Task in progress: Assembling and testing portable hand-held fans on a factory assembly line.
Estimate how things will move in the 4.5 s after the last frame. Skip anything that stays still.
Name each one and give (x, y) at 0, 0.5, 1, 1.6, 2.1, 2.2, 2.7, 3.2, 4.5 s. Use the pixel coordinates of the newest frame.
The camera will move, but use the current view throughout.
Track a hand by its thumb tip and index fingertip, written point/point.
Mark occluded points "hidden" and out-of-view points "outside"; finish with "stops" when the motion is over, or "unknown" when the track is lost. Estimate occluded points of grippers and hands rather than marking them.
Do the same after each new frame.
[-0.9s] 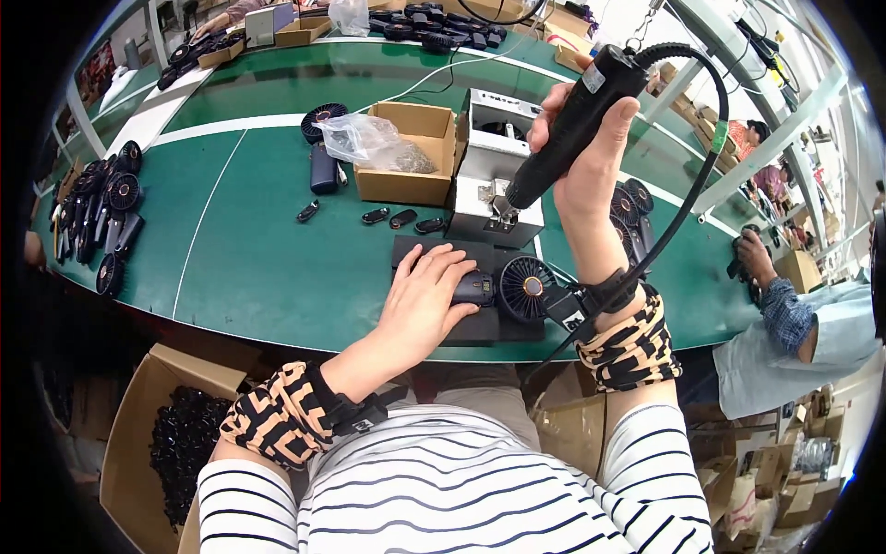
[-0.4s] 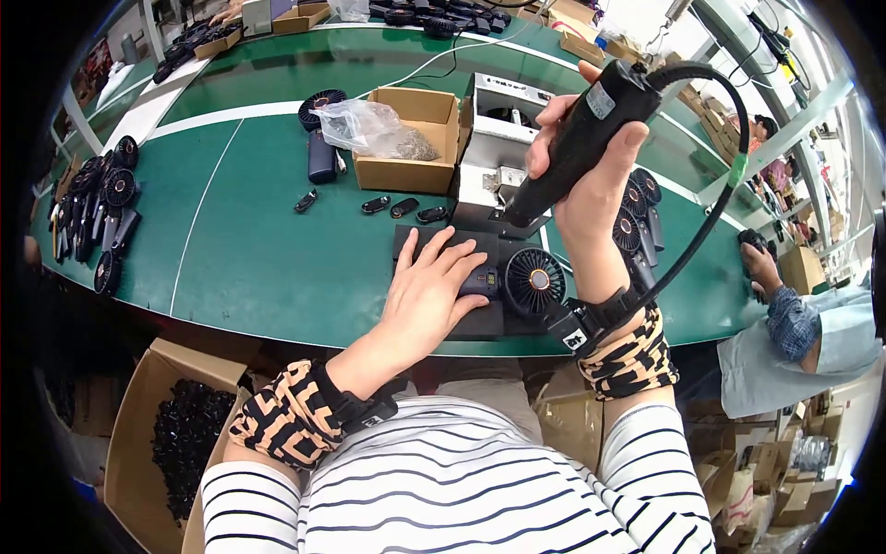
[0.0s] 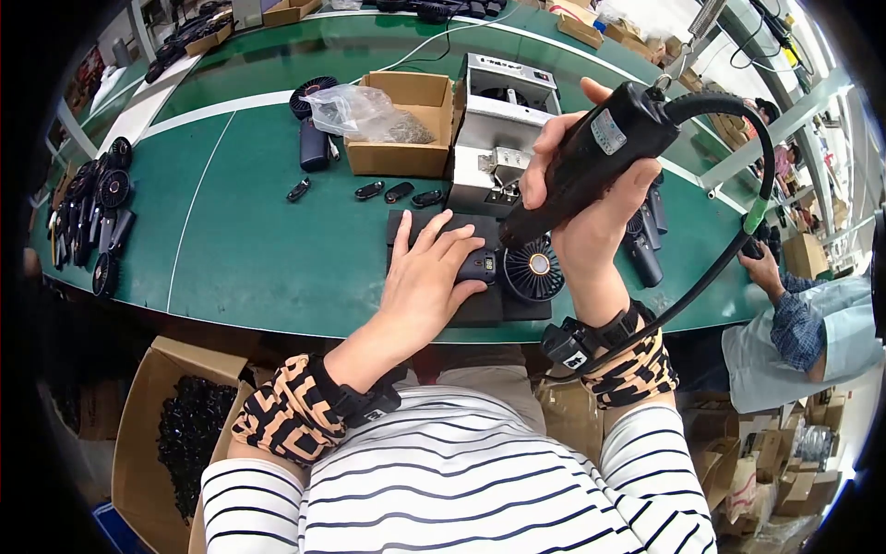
black electric screwdriver: (588, 163) (588, 208) (595, 151) (599, 145) (587, 111) (579, 110) (618, 193) (616, 221) (623, 222)
left hand: (476, 285)/(478, 244) (478, 287)/(478, 245) (478, 285)/(477, 242) (478, 284)/(477, 241) (481, 287)/(478, 242) (481, 288)/(479, 242) (478, 284)/(480, 240) (478, 286)/(480, 242) (491, 296)/(484, 285)
right hand: (673, 174)/(581, 80) (664, 215)/(566, 137) (667, 147)/(581, 76) (680, 155)/(588, 62) (654, 113)/(594, 36) (645, 104)/(587, 36) (704, 225)/(608, 98) (694, 260)/(610, 130) (722, 264)/(621, 121)

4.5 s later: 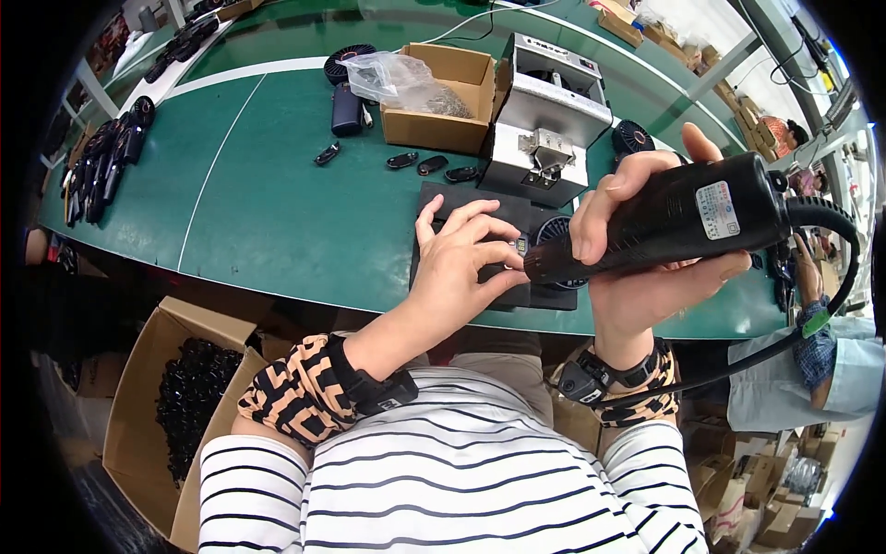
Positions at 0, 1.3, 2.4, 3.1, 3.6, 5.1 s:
black electric screwdriver: (662, 219) (665, 227) (656, 233) (723, 126) (632, 60) (632, 60)
navy hand-held fan: (526, 245) (531, 243) (530, 242) (537, 254) (443, 189) (168, 165)
navy hand-held fan: (673, 233) (673, 233) (673, 233) (673, 233) (673, 233) (524, 242)
left hand: (519, 280)/(513, 268) (512, 282)/(510, 273) (502, 267)/(512, 221) (493, 268)/(497, 225) (430, 215)/(423, 202) (496, 269)/(502, 222)
right hand: (767, 269)/(677, 113) (762, 287)/(673, 121) (729, 282)/(648, 134) (819, 208)/(754, 76) (584, 239)/(576, 227) (715, 74)/(699, 43)

